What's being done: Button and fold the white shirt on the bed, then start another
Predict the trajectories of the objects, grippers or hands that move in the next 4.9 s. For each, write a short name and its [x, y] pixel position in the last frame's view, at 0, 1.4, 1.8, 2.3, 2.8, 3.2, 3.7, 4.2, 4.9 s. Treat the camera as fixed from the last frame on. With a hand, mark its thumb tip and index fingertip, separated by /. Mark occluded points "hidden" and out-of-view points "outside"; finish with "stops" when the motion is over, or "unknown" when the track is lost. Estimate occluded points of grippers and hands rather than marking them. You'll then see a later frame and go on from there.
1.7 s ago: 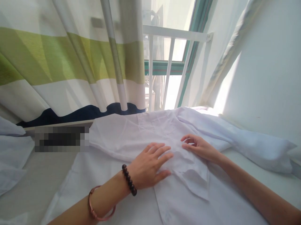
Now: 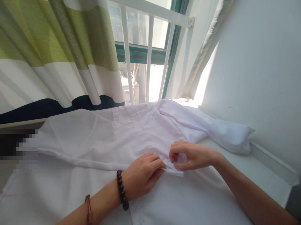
white button-up shirt: [139, 164] [137, 153] [137, 151] [137, 153] [137, 154] [137, 153] [137, 153] [137, 150] [136, 149]
left hand: [162, 170]/[165, 174] [167, 154]/[165, 163] [167, 152]/[164, 162] [166, 154]/[165, 161] [166, 157]/[162, 156] [168, 184]/[177, 168] [163, 155]/[167, 153] [163, 157]/[169, 154] [166, 153]/[163, 155]
right hand: [178, 167]/[175, 165] [168, 148]/[170, 148] [170, 152]/[169, 152] [166, 151]/[169, 154] [166, 143]/[170, 146] [165, 146]/[168, 149] [165, 144]/[167, 148] [165, 143]/[167, 147] [165, 147]/[166, 149]

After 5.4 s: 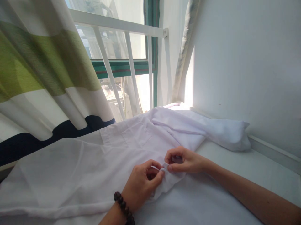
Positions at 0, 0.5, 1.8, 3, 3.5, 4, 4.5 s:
left hand: [166, 171]/[164, 173] [168, 170]/[163, 175] [166, 173]/[161, 175] [167, 175]/[164, 174] [167, 176]/[164, 177] stops
right hand: [169, 170]/[170, 168] [169, 171]/[168, 171] [169, 176]/[169, 173] [169, 176]/[170, 175] [169, 178]/[169, 177] [169, 177]/[169, 180] [170, 177]/[171, 178]

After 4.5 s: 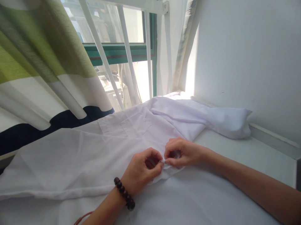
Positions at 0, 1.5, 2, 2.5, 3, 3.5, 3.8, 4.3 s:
left hand: [164, 164]/[162, 163] [163, 158]/[159, 162] [166, 162]/[161, 163] stops
right hand: [168, 163]/[169, 164] [171, 167]/[169, 160] [167, 157]/[168, 157] [168, 161]/[167, 159] [167, 162]/[167, 159] [168, 164]/[168, 161] stops

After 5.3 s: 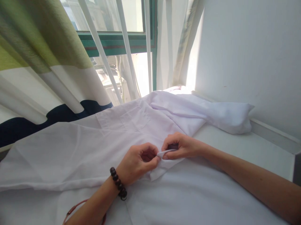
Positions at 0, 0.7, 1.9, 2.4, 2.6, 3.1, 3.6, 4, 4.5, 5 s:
left hand: [161, 160]/[159, 159] [160, 160]/[159, 160] [159, 159]/[163, 161] [157, 156]/[156, 160] [158, 158]/[156, 163] [161, 154]/[156, 168] [159, 151]/[159, 159] [158, 152]/[157, 158] [160, 153]/[158, 157] [162, 157]/[158, 155]
right hand: [164, 160]/[163, 157] [163, 156]/[165, 156] [168, 159]/[168, 160] [167, 156]/[166, 158] [165, 157]/[166, 157] [164, 158]/[165, 157] [162, 155]/[163, 155] [161, 154]/[163, 155] [168, 156]/[166, 154] [171, 169]/[170, 163]

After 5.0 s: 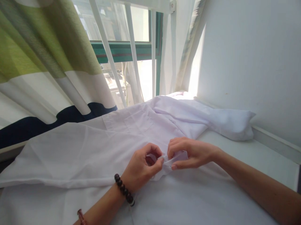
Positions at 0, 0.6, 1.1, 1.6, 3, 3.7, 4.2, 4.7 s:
white button-up shirt: [141, 162] [141, 162] [140, 162] [143, 163] [141, 167] [142, 167] stops
left hand: [165, 159]/[161, 157] [164, 161]/[162, 160] [163, 159]/[160, 152] [158, 174]/[165, 176] [156, 175]/[159, 178] [167, 177]/[165, 179] [165, 177]/[164, 182] [163, 179]/[167, 184]
right hand: [173, 171]/[173, 165] [171, 168]/[170, 166] [183, 147]/[176, 153] [189, 151]/[184, 148] [196, 173]/[198, 175] [190, 184]/[192, 186] [190, 184]/[193, 188] [196, 187]/[197, 190]

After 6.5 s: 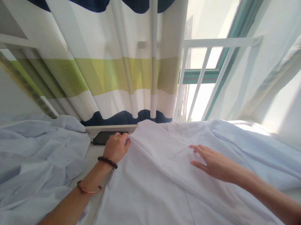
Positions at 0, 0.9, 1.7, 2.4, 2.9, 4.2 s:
white button-up shirt: [181, 175] [168, 168] [178, 170] [184, 174] stops
left hand: [127, 139]/[128, 137] [126, 145]/[131, 140] [122, 153]/[136, 152] [155, 146]/[156, 136] [160, 142]/[160, 134] [157, 142]/[155, 133]

